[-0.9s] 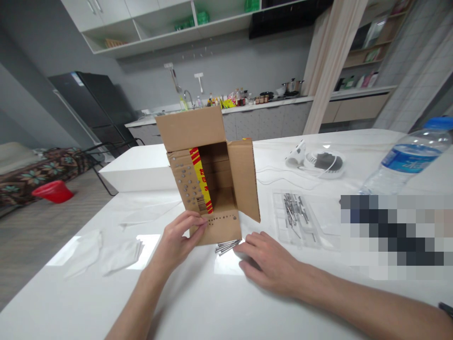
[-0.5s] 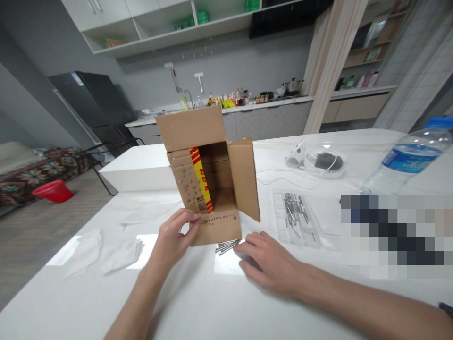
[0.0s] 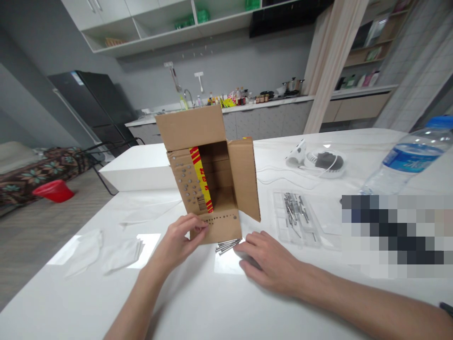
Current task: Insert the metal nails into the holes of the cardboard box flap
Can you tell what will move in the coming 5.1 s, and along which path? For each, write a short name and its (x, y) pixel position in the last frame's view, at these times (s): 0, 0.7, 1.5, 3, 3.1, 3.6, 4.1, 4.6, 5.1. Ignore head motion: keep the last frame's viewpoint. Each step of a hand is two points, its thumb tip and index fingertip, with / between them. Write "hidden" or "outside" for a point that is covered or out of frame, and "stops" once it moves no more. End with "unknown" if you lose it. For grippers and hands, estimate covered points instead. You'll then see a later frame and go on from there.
metal nail: hidden hidden hidden (224, 243) (222, 240) (214, 228) (212, 224) (210, 224) (208, 220)
left hand: (204, 228)/(206, 231) (203, 223)/(203, 226) (231, 249)/(230, 251) (221, 241)/(221, 247) (221, 239)/(220, 246) (212, 226)/(213, 228) (207, 222)/(208, 224) (206, 222)/(207, 223) (203, 219)/(203, 220)

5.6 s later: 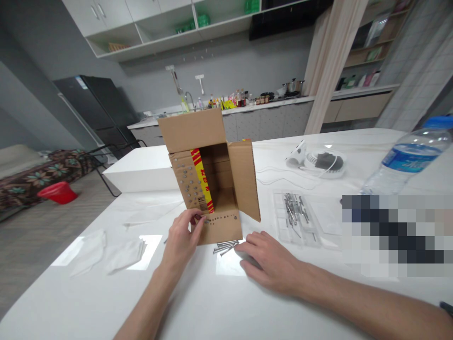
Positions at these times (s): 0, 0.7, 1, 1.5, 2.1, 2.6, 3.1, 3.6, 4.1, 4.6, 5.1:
metal nail: hidden hidden hidden hidden (227, 243) (226, 235) (217, 227) (209, 219) stops
left hand: (203, 218)/(202, 217) (206, 220)/(206, 220) (209, 222)/(210, 222) (229, 246)/(228, 246) (226, 242)/(225, 248) (222, 235)/(222, 242) (215, 227)/(216, 227) (204, 220)/(204, 216) stops

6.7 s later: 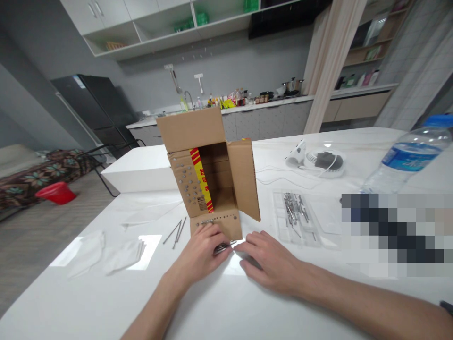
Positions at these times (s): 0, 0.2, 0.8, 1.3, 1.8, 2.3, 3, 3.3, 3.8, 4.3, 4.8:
metal nail: (224, 247) (224, 248) (229, 244) (229, 243) (231, 243) (231, 244) (227, 239) (228, 234) stops
left hand: (229, 246)/(228, 248) (229, 247)/(229, 250) (228, 245)/(227, 250) (224, 241)/(224, 247) (228, 242)/(228, 248) (228, 246)/(229, 251) (224, 243)/(226, 241) (222, 243)/(231, 234) (223, 242)/(231, 242) (223, 241)/(230, 239) (222, 238)/(231, 234)

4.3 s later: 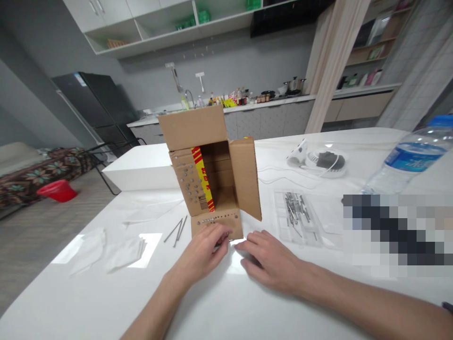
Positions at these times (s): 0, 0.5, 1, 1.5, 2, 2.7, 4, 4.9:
metal nail: (229, 234) (229, 233) (228, 231) (227, 232) (226, 235) (224, 232) stops
left hand: (224, 240)/(231, 238) (223, 237)/(232, 233) (222, 235)/(232, 232) (222, 236)/(230, 234) (225, 236)/(229, 238) (223, 233)/(227, 234) stops

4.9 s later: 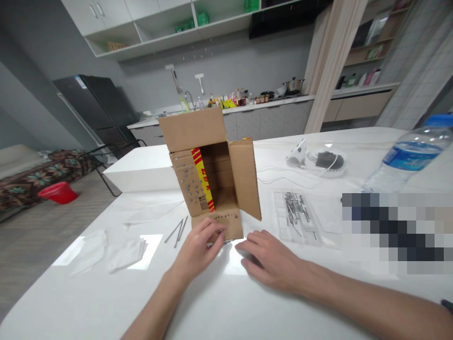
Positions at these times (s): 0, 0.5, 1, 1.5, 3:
left hand: (221, 233)/(226, 233) (222, 235)/(228, 234) (222, 234)/(228, 234) (223, 235)/(228, 234) (224, 239)/(226, 244)

